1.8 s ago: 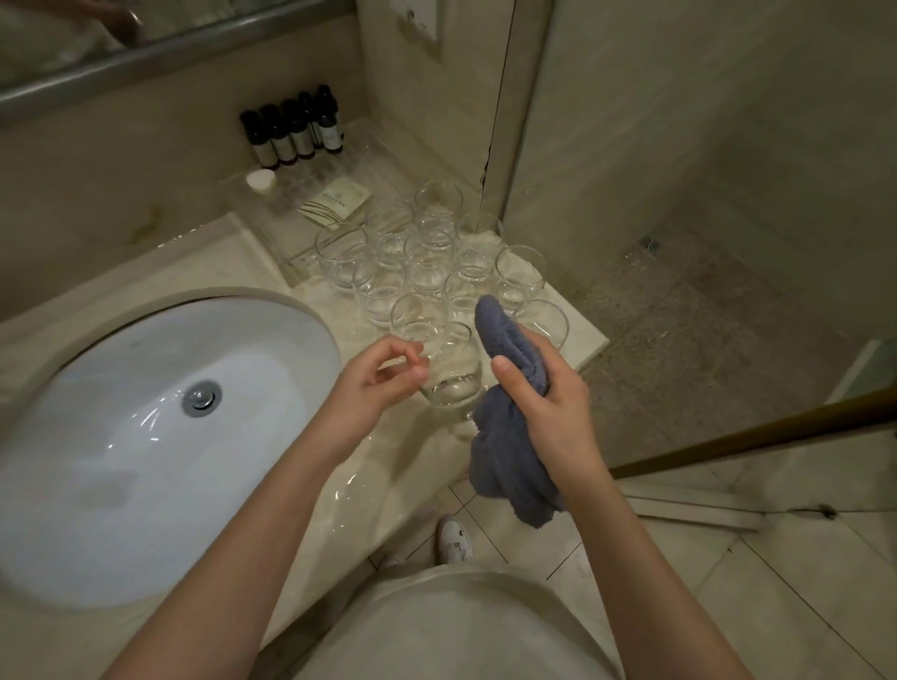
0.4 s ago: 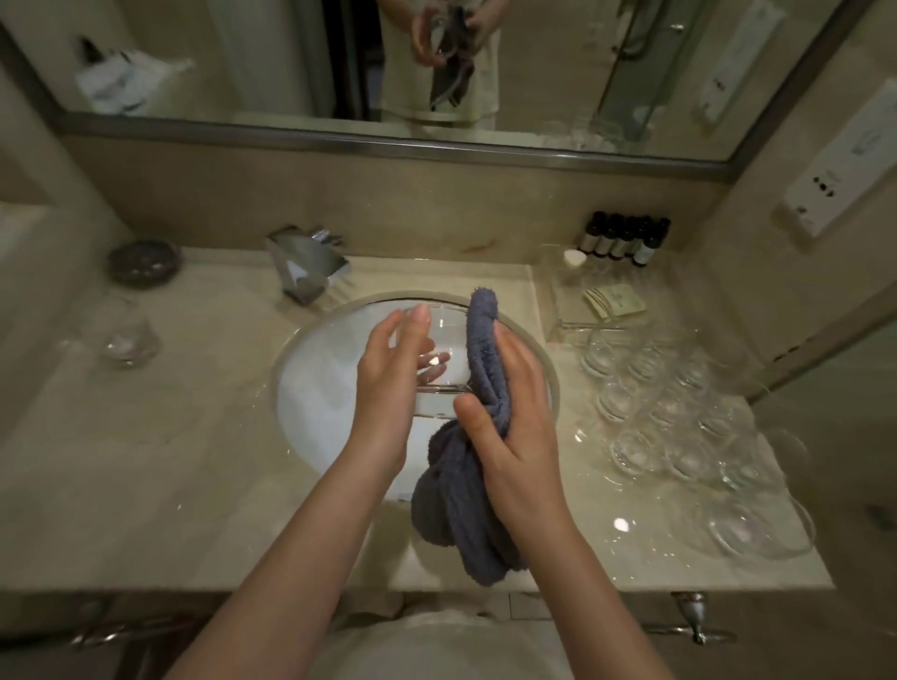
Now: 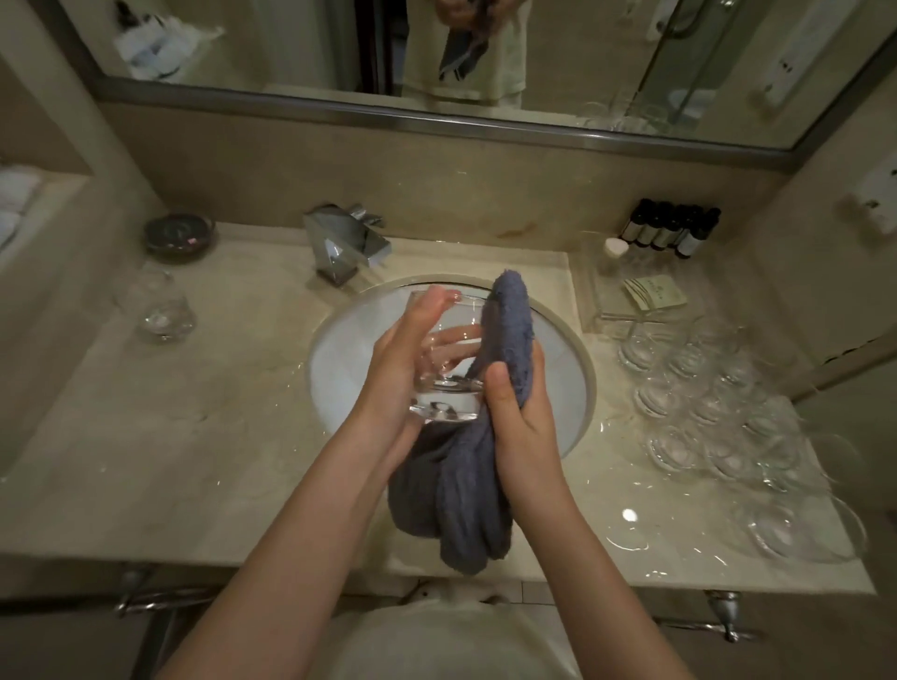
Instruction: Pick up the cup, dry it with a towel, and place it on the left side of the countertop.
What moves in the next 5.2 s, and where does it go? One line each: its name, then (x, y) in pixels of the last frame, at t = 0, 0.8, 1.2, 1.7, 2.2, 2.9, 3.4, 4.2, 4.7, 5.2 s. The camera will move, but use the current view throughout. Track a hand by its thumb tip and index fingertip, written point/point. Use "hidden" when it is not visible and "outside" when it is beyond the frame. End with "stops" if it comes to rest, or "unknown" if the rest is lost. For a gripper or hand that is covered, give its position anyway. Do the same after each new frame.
blue-grey towel: (465, 442) (423, 435) (409, 450) (386, 451) (376, 451) (380, 445) (380, 422) (391, 437) (397, 428) (451, 420)
clear glass cup: (448, 358) (414, 347) (390, 354) (377, 348) (355, 358) (354, 354) (370, 333) (374, 343) (382, 339) (389, 365)
left hand: (455, 295)/(469, 307) (419, 301)/(402, 296) (403, 309)/(407, 317) (365, 280)/(394, 308) (354, 302)/(371, 308) (356, 302)/(371, 308) (405, 314)/(364, 289) (363, 278)/(394, 292) (420, 291)/(385, 298) (391, 325)/(406, 335)
right hand: (481, 361)/(498, 308) (431, 357)/(472, 308) (423, 351)/(441, 316) (409, 354)/(424, 311) (384, 359)/(400, 318) (372, 363)/(411, 300) (379, 351)/(440, 285) (399, 354)/(431, 303) (391, 357)/(447, 288) (421, 371)/(450, 308)

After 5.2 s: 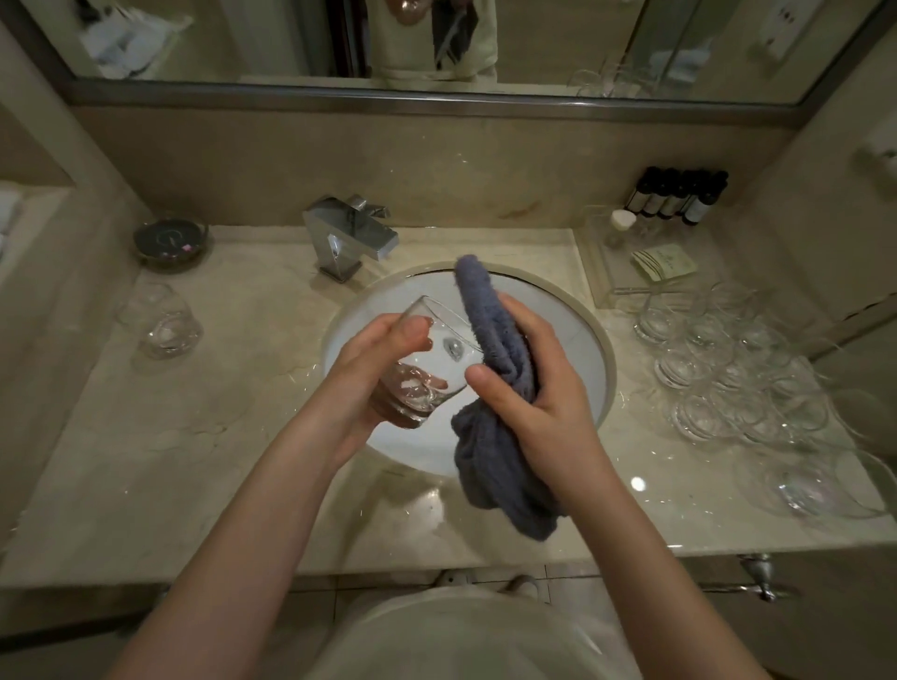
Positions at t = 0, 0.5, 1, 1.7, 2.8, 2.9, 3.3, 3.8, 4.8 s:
blue-grey towel: (499, 414) (552, 428) (567, 403) (548, 393) (538, 384) (544, 385) (521, 371) (551, 417) (556, 432)
clear glass cup: (425, 362) (429, 365) (448, 365) (461, 359) (462, 332) (461, 329) (463, 323) (484, 337) (501, 356)
left hand: (425, 320)/(437, 328) (452, 320)/(462, 325) (477, 338)/(469, 343) (491, 313)/(482, 329) (456, 279)/(464, 306) (453, 277)/(464, 304) (456, 274)/(459, 303) (481, 286)/(472, 307) (488, 301)/(482, 324)
right hand: (464, 366)/(486, 297) (470, 408)/(449, 355) (493, 396)/(499, 332) (479, 371)/(483, 348) (495, 406)/(482, 322) (508, 394)/(515, 315) (514, 354)/(492, 304) (487, 391)/(472, 334) (512, 419)/(489, 350)

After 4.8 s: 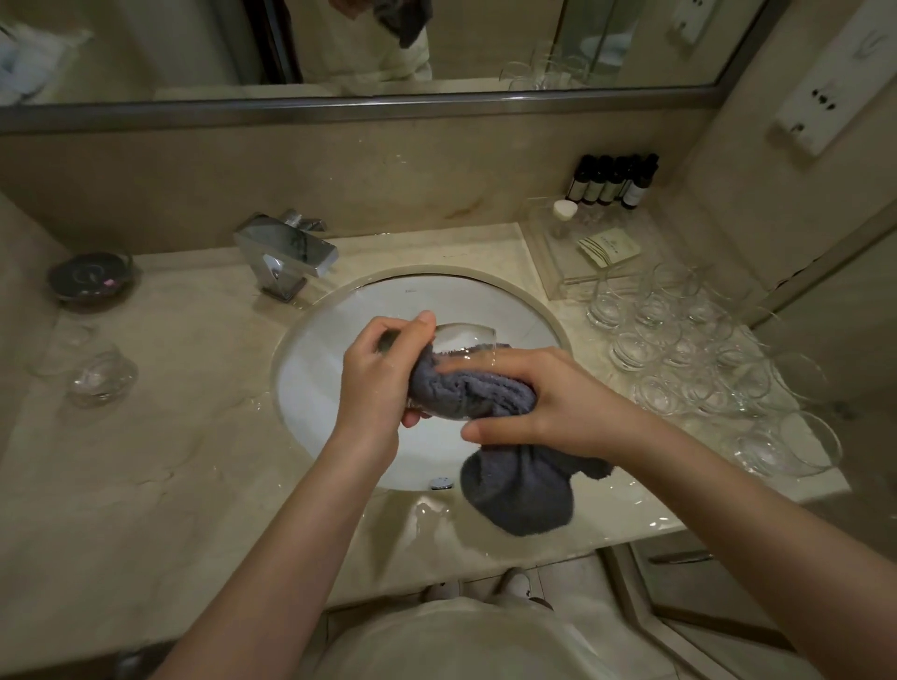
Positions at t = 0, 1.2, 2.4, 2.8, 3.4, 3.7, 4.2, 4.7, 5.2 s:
blue-grey towel: (507, 442) (503, 438) (499, 475) (481, 456) (510, 478) (488, 454) (496, 449) (495, 478) (438, 480)
clear glass cup: (446, 369) (453, 367) (426, 354) (426, 351) (449, 351) (445, 355) (448, 354) (419, 377) (356, 424)
left hand: (427, 314)/(423, 338) (431, 296)/(438, 347) (420, 329)/(406, 313) (417, 292)/(399, 323) (457, 316)/(439, 319) (453, 284)/(438, 319) (440, 280)/(435, 326) (420, 342)/(426, 341) (347, 435)/(380, 417)
right hand: (461, 434)/(432, 365) (459, 424)/(447, 369) (452, 384)/(422, 368) (426, 409)/(410, 370) (456, 405)/(450, 376) (439, 412)/(428, 374) (446, 405)/(434, 371) (448, 420)/(429, 402) (382, 437)/(357, 425)

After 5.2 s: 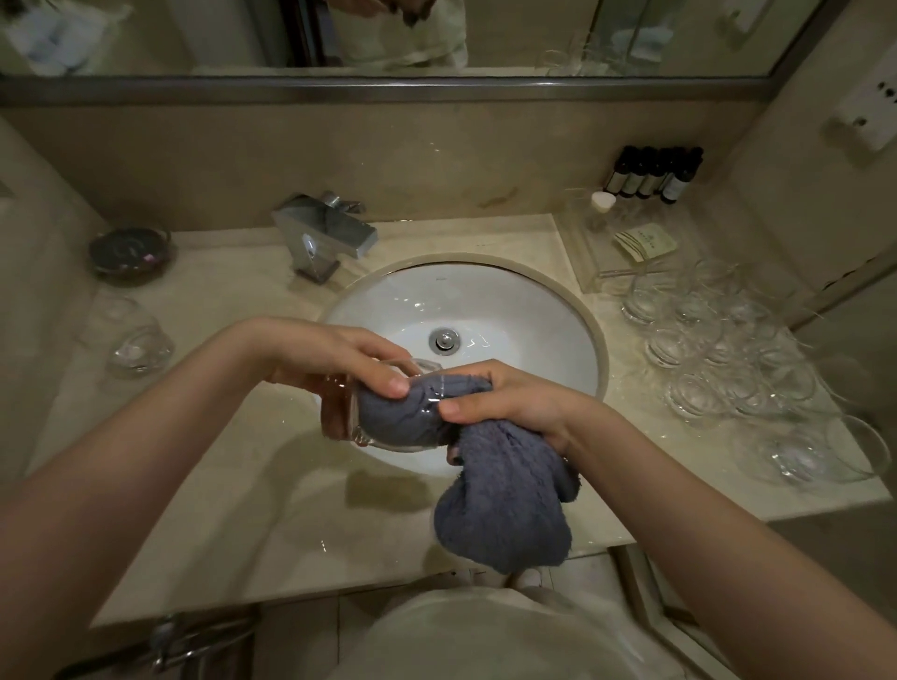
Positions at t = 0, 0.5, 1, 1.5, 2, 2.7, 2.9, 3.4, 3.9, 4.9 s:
blue-grey towel: (491, 463) (404, 427) (296, 442) (271, 437) (254, 434) (271, 445) (326, 443) (575, 454) (803, 519) (799, 453)
clear glass cup: (392, 407) (240, 394) (147, 398) (129, 417) (127, 392) (113, 386) (123, 392) stops
clear glass cup: (699, 391) (699, 391) (699, 391) (699, 391) (699, 391) (699, 391) (699, 391) (699, 391) (699, 391) (704, 368)
left hand: (408, 412)/(425, 399) (249, 409)/(265, 344) (175, 400)/(103, 370) (155, 410)/(71, 400) (151, 389)/(69, 378) (141, 387)/(58, 394) (227, 398)/(197, 393) (509, 385)/(490, 374) (726, 423)/(708, 395) (729, 352)/(724, 359)
right hand: (436, 417)/(408, 404) (388, 360)/(376, 356) (260, 387)/(256, 365) (230, 392)/(237, 359) (213, 386)/(219, 352) (243, 396)/(247, 362) (300, 392)/(297, 361) (568, 393)/(577, 362) (806, 456)/(841, 433) (803, 405)/(806, 369)

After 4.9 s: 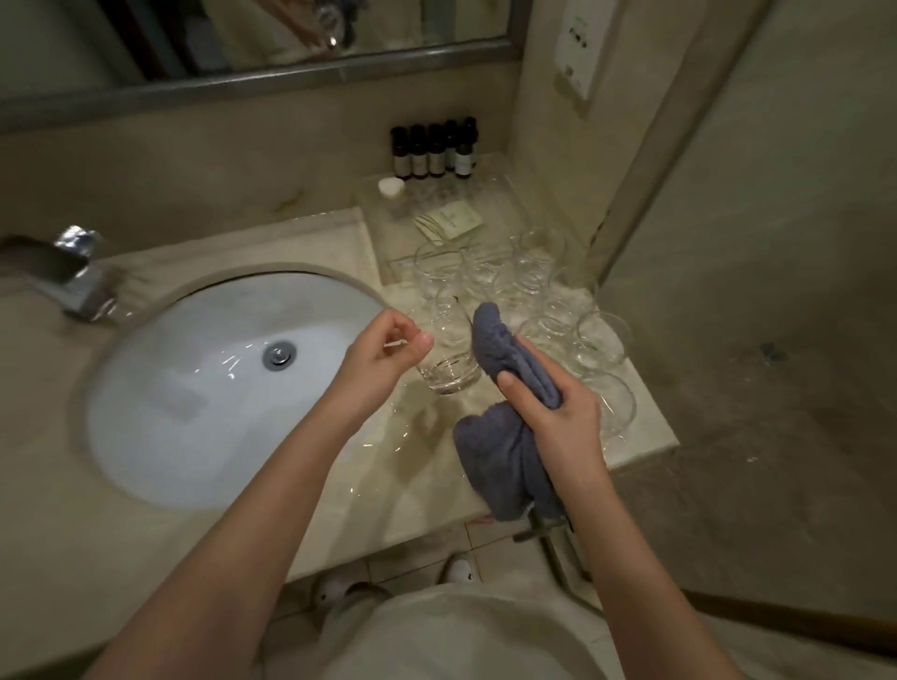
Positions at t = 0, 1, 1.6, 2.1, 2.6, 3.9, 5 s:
blue-grey towel: (502, 428) (275, 383) (243, 378) (219, 387) (206, 381) (137, 410) (108, 422)
clear glass cup: (447, 351) (263, 314) (231, 309) (213, 305) (190, 321) (140, 347) (119, 351)
left hand: (436, 334)/(420, 344) (206, 261)/(221, 259) (175, 255)/(210, 267) (158, 258)/(175, 265) (155, 275)/(140, 269) (44, 294)/(60, 289) (29, 343)/(58, 310)
right hand: (499, 378)/(508, 339) (269, 316)/(303, 276) (219, 308)/(260, 266) (213, 311)/(240, 284) (198, 317)/(228, 265) (117, 335)/(163, 294) (112, 344)/(105, 320)

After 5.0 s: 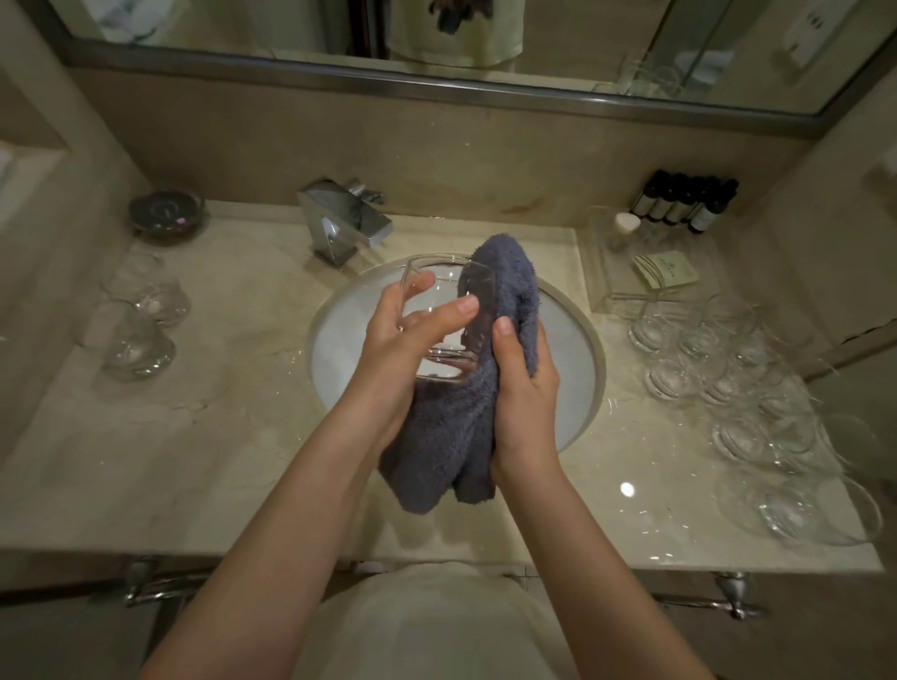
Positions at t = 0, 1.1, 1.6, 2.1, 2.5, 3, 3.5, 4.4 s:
blue-grey towel: (465, 386) (460, 345) (465, 370) (496, 363) (524, 367) (519, 386) (513, 427) (456, 457)
clear glass cup: (446, 318) (413, 301) (446, 299) (455, 318) (436, 328) (426, 340) (459, 348) (412, 327)
left hand: (476, 309)/(449, 276) (465, 270)/(402, 222) (439, 248)/(456, 257) (426, 287)/(453, 283) (432, 312)/(423, 295) (397, 288)/(416, 310) (451, 298)/(447, 305) (395, 266)/(412, 279)
right hand: (495, 321)/(488, 297) (469, 303)/(496, 257) (498, 300)/(496, 277) (509, 315)/(524, 266) (516, 362)/(515, 304) (484, 391)/(463, 337) (453, 417)/(442, 335) (417, 377)/(392, 345)

